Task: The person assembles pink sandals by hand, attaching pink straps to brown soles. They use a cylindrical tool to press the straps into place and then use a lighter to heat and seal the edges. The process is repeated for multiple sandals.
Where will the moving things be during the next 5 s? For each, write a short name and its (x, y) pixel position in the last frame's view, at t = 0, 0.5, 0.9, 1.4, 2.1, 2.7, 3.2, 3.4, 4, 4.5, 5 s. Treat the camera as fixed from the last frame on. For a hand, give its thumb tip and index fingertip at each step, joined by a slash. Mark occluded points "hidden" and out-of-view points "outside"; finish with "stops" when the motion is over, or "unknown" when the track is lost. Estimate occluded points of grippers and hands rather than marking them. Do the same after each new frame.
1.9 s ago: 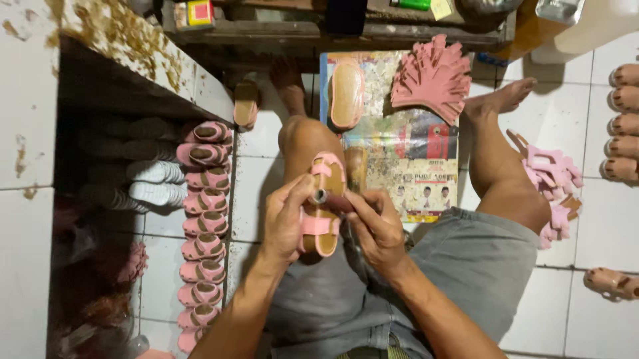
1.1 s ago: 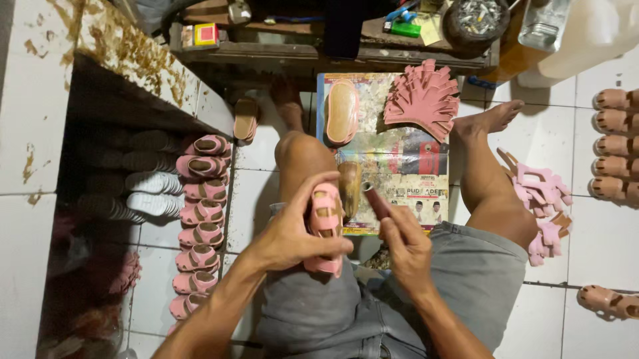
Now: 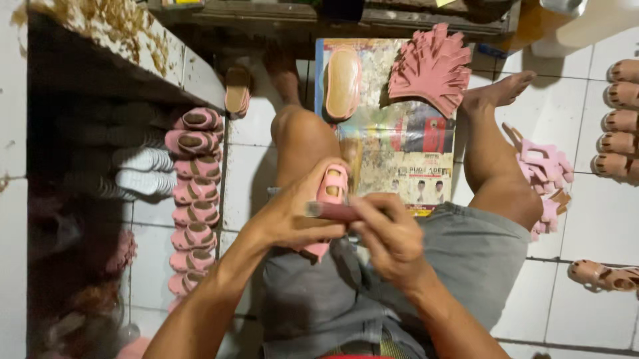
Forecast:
pink strappy sandal: (327, 207) (318, 208) (313, 208) (322, 186) (322, 194) (327, 198) (340, 200) (327, 211) (338, 196) (336, 200) (375, 228)
maroon cylindrical pressing tool: (340, 212) (344, 202) (351, 198) (366, 185) (364, 194) (371, 198) (345, 217) (375, 203) (353, 203) (369, 214) (389, 178)
left hand: (347, 229)/(350, 168) (331, 221)/(338, 170) (333, 227)/(339, 168) (334, 221)/(338, 153) (334, 223)/(340, 162) (342, 228)/(342, 163) (347, 243)/(355, 179) (338, 231)/(345, 179) (346, 225)/(353, 166) (344, 228)/(349, 170) (389, 254)/(401, 193)
right hand: (367, 221)/(362, 199) (355, 213)/(349, 192) (355, 207)/(351, 187) (372, 193)/(369, 172) (371, 204)/(368, 183) (376, 211)/(376, 189) (368, 222)/(368, 203) (377, 209)/(377, 184) (367, 222)/(368, 198) (375, 217)/(375, 197) (383, 206)/(382, 188)

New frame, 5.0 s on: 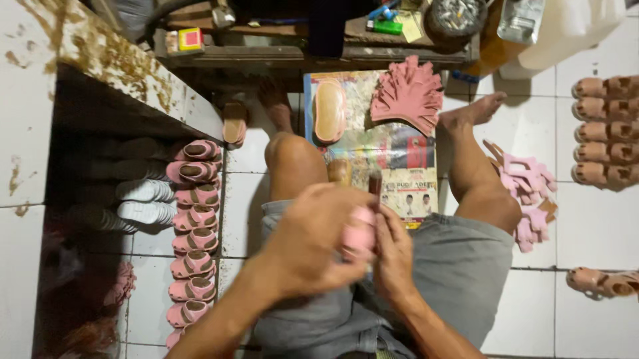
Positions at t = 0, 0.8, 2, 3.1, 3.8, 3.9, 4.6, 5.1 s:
pink strappy sandal: (357, 233) (327, 209) (329, 215) (315, 213) (293, 216) (290, 213) (302, 215) (305, 217)
maroon cylindrical pressing tool: (375, 194) (356, 247) (344, 264) (358, 252) (376, 226) (368, 215) (329, 208) (318, 204)
left hand: (372, 258)/(376, 199) (319, 176)/(333, 179) (319, 184)/(333, 181) (312, 190)/(318, 181) (284, 190)/(289, 171) (278, 191)/(273, 166) (300, 183)/(293, 169) (305, 187)/(298, 169)
right hand: (371, 221)/(369, 205) (368, 253)/(367, 232) (372, 264)/(367, 245) (368, 252)/(365, 231) (380, 234)/(376, 214) (375, 229)/(371, 208) (342, 219)/(338, 197) (342, 217)/(337, 196)

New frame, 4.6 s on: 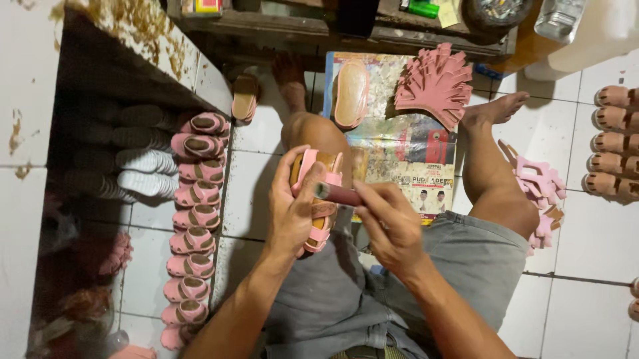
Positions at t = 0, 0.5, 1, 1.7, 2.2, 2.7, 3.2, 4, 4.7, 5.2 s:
pink strappy sandal: (316, 201) (321, 204) (317, 206) (324, 201) (354, 230) (384, 212) (344, 194) (229, 191) (193, 178) (203, 172)
maroon cylindrical pressing tool: (346, 196) (335, 190) (360, 187) (363, 176) (421, 211) (423, 291) (401, 263) (444, 207) (427, 211) (394, 151)
left hand: (319, 168)/(310, 152) (324, 172)/(317, 152) (319, 174)/(314, 157) (327, 169)/(321, 151) (375, 208)/(370, 176) (327, 170)/(398, 166) (354, 222)/(332, 156) (209, 182)/(211, 172) (186, 155)/(162, 168) (303, 84)/(292, 56)
right hand: (359, 209)/(358, 186) (357, 206)/(355, 185) (365, 197)/(364, 175) (364, 194)/(365, 168) (391, 214)/(384, 222) (381, 235)/(399, 216) (389, 229)/(398, 203) (427, 209)/(431, 192) (415, 216)/(419, 200) (392, 169)/(402, 145)

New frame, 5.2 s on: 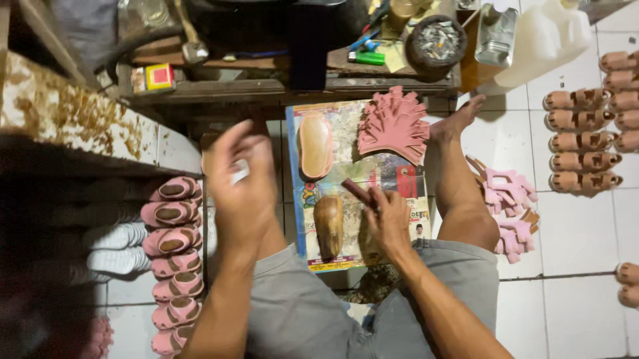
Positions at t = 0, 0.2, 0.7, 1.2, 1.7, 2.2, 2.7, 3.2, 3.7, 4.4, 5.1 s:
maroon cylindrical pressing tool: (362, 195) (378, 205) stops
wooden shoe last: (329, 225) (337, 225) (347, 228) (406, 257) (433, 289) (424, 302) (424, 300) (385, 255) (425, 189) (420, 150) (466, 303)
pink and tan insole: (315, 145) (313, 143) (306, 131) (326, 235) (375, 232) (368, 238) (360, 243) (339, 246) (380, 192) (377, 147) (395, 207)
pink cut-out strap upper: (394, 127) (394, 127) (394, 127) (394, 127) (394, 127) (394, 127) (394, 127) (394, 127) (387, 124) (449, 181) (466, 228)
left hand: (261, 152)/(245, 127) (321, 121)/(296, 96) (314, 125)/(303, 121) (330, 252)/(312, 223) (447, 337)/(375, 222) (431, 339)/(371, 224) (419, 327)/(365, 232) (363, 260)/(333, 214) (422, 221)/(388, 171) (411, 163)/(374, 129) (454, 324)/(398, 200)
right hand: (365, 207)/(371, 184) (329, 232)/(336, 205) (333, 232)/(329, 218) (380, 271)/(386, 233) (397, 298)/(426, 264) (398, 305)/(419, 272) (393, 306)/(414, 279) (392, 205)/(409, 185) (396, 130)/(393, 125) (456, 184)/(492, 162) (414, 270)/(453, 249)

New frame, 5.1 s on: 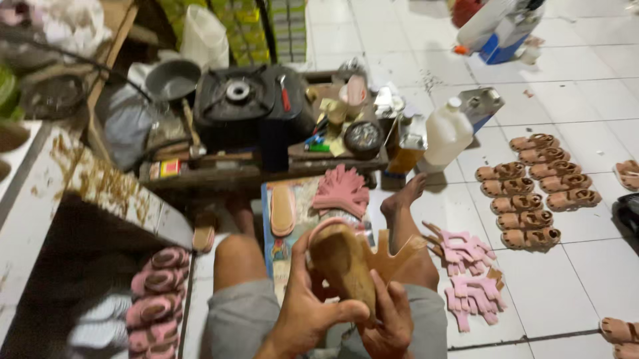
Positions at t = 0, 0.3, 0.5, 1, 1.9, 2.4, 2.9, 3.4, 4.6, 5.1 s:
wooden shoe last: (343, 269) (347, 279) (344, 282) (313, 286) outside outside outside outside outside outside
pink and tan insole: (330, 244) (334, 255) (332, 257) hidden hidden hidden hidden outside outside outside
pink cut-out strap upper: (391, 261) (394, 266) (387, 266) (366, 272) outside outside outside outside outside outside
left hand: (361, 311)/(323, 231) (368, 322)/(332, 238) (362, 322)/(325, 241) (324, 298)/(301, 255) outside/(336, 343) outside outside outside outside outside
right hand: (357, 301)/(379, 276) (361, 306)/(383, 282) (359, 309)/(378, 283) (376, 297)/(384, 268) outside outside outside outside outside outside

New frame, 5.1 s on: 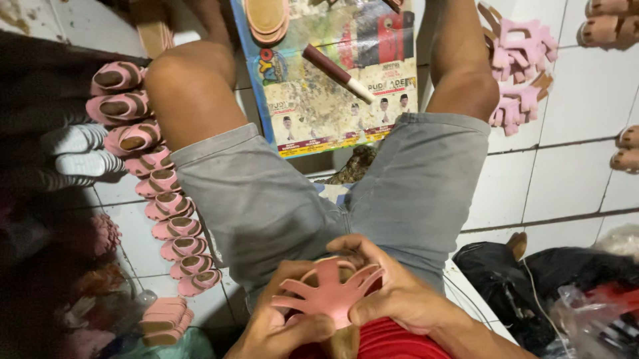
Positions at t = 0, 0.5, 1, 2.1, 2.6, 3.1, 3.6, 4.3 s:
wooden shoe last: (341, 334) (326, 343) (345, 327) (344, 336) (331, 345) (327, 349) (317, 346) (354, 344)
pink and tan insole: (327, 269) (309, 280) (331, 267) (331, 272) (312, 277) (308, 280) (296, 297) (355, 271)
pink cut-out strap upper: (330, 296) (307, 309) (344, 291) (340, 293) (311, 307) (308, 310) (299, 331) (363, 296)
left hand: (326, 325)/(324, 271) (293, 334)/(295, 280) (332, 318)/(327, 264) (331, 326)/(329, 268) (299, 331)/(299, 270) (298, 327)/(291, 277) (289, 334)/(290, 286) (348, 337)/(366, 268)
right hand: (357, 319)/(334, 252) (347, 306)/(339, 302) (370, 331)/(362, 241) (363, 312)/(339, 255) (352, 302)/(346, 306) (352, 308)/(342, 309) (337, 325)/(291, 277) (378, 316)/(349, 271)

